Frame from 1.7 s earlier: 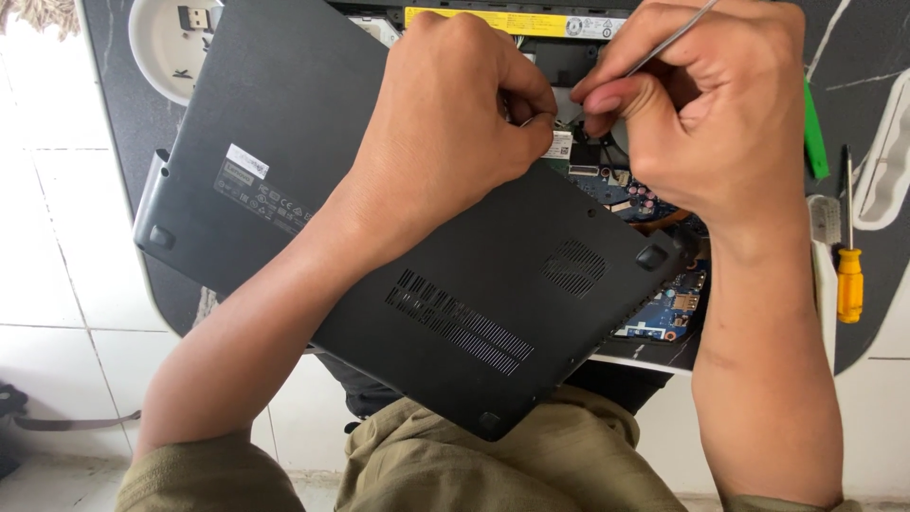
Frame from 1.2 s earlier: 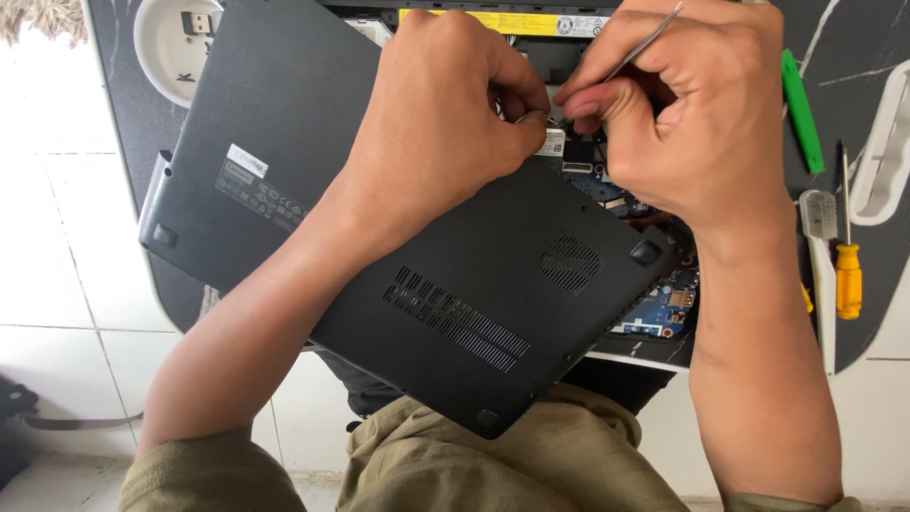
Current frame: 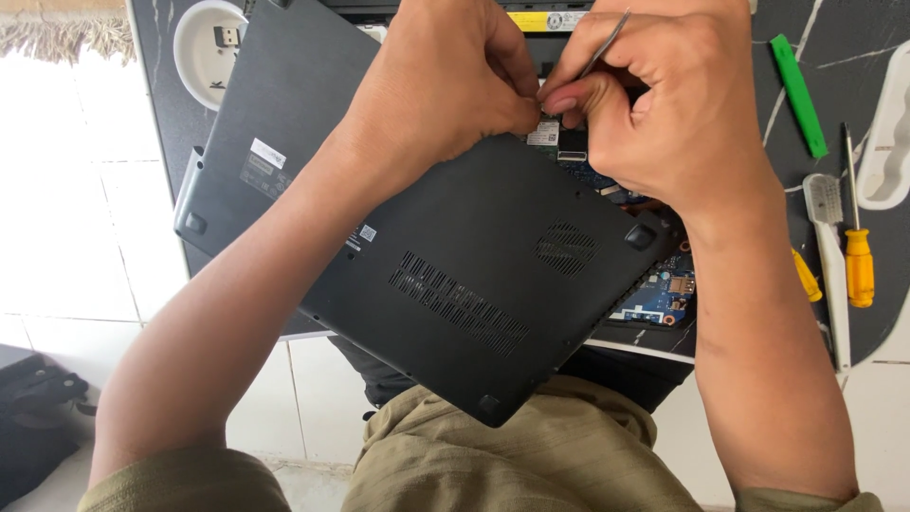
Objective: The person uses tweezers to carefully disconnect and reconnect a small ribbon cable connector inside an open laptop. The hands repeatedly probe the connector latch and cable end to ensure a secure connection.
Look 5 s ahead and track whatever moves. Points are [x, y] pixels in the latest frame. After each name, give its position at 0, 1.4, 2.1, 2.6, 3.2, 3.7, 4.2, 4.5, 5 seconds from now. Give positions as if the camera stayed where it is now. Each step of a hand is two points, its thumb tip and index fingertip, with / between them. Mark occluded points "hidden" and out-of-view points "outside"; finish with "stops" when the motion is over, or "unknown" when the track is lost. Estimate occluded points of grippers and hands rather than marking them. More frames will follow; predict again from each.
metal tweezers: [594, 60] [596, 62] [595, 66] [597, 79] [607, 76] [658, 40] [634, 47] [624, 65] [621, 50]
thin cable with small connector: [546, 114] hidden hidden hidden hidden hidden [565, 109] stops
left hand: [527, 124]/[524, 112] [526, 119]/[523, 108] [523, 119]/[525, 110] [532, 114]/[531, 113] [555, 106]/[532, 106] [540, 112]/[542, 118] [534, 115]/[542, 118] stops
right hand: [581, 66]/[559, 114] [598, 68]/[555, 115] [592, 64]/[552, 115] [608, 72]/[550, 114] [619, 78]/[558, 108] [626, 40]/[591, 89] [616, 59]/[579, 101] [626, 74]/[571, 115] [609, 43]/[589, 85]

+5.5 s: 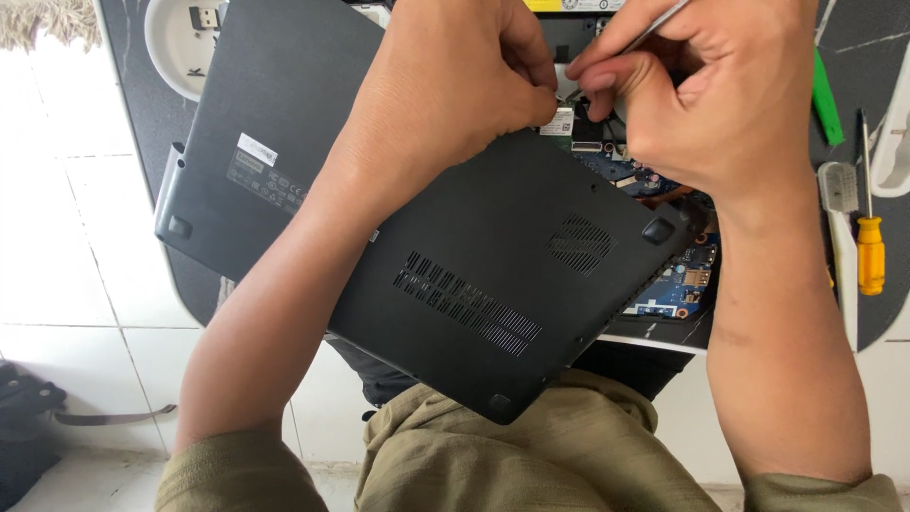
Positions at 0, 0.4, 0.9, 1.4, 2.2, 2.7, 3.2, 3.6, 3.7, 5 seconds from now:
metal tweezers: [636, 41] [637, 83] [639, 60] [638, 63] [633, 50] [625, 57] [623, 58] [628, 61] stops
right hand: [626, 36]/[590, 82] [641, 70]/[576, 119] [644, 72]/[574, 102] [640, 69]/[572, 98] [618, 37]/[581, 87] [630, 53]/[572, 92] [618, 50]/[577, 94] [634, 56]/[580, 96] [635, 59]/[580, 96] [642, 64]/[578, 101]

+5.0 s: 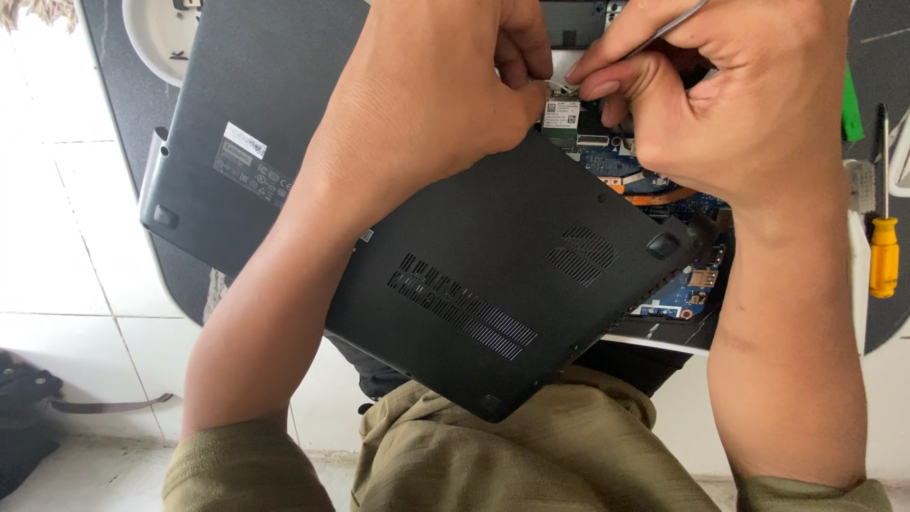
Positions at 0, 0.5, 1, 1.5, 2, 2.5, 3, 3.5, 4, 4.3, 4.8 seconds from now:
left hand: [514, 88]/[530, 79] [508, 90]/[521, 96] [519, 95]/[522, 97] [523, 100]/[525, 97] [523, 104]/[518, 100] [521, 97]/[516, 95] [523, 97]/[524, 93] [517, 103]/[520, 99] [518, 102]/[515, 97] [521, 104]/[517, 97] [518, 96]/[521, 94]
right hand: [654, 41]/[583, 81] [644, 37]/[584, 80] [645, 33]/[586, 74] [651, 32]/[587, 66] [636, 28]/[578, 72] [644, 48]/[572, 87] [647, 24]/[595, 71] [670, 38]/[599, 70] [659, 55]/[584, 83] [644, 40]/[576, 90] [657, 51]/[587, 85]

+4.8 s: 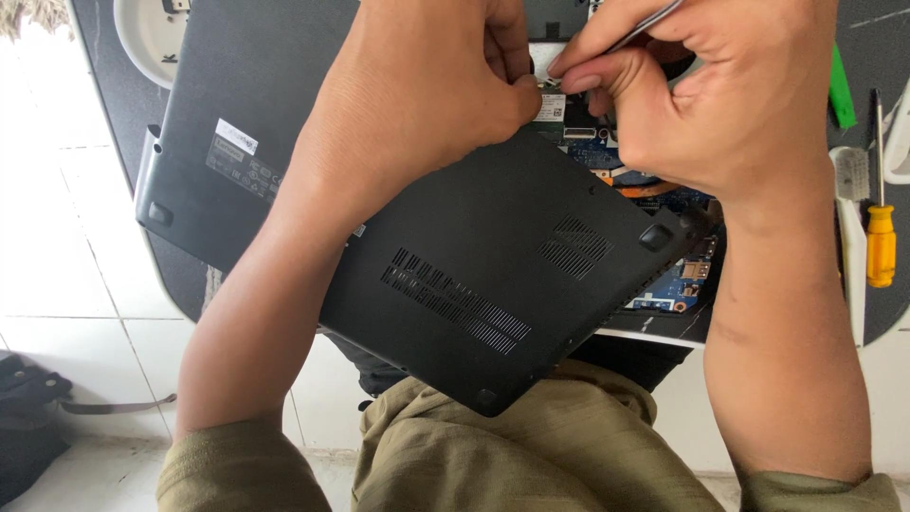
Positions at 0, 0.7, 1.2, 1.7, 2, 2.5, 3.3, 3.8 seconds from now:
left hand: [501, 91]/[504, 89] [501, 99]/[500, 95] [495, 90]/[497, 89] [495, 86]/[498, 86] [494, 86]/[498, 87] [496, 82]/[502, 84] [486, 77]/[477, 93] [497, 62]/[468, 84]

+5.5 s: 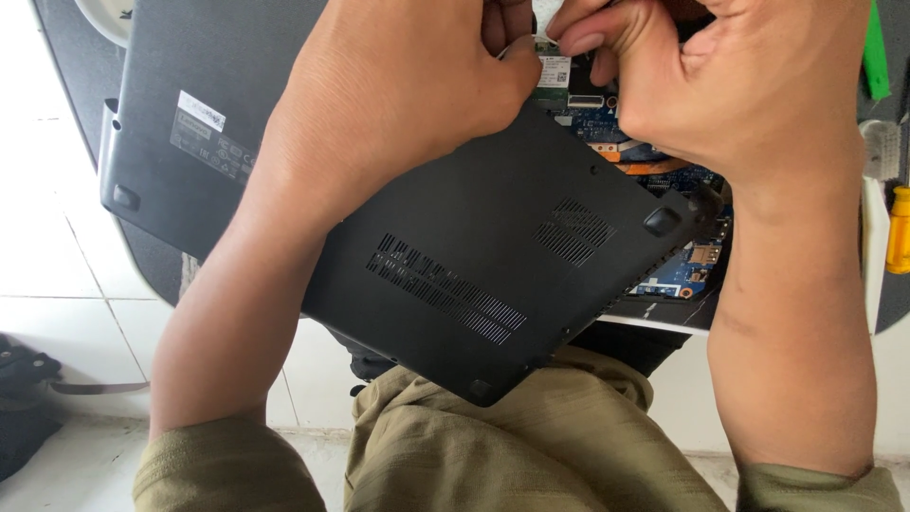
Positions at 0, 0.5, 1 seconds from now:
left hand: [499, 55]/[495, 55] [490, 20]/[459, 47] [484, 49]/[497, 57]

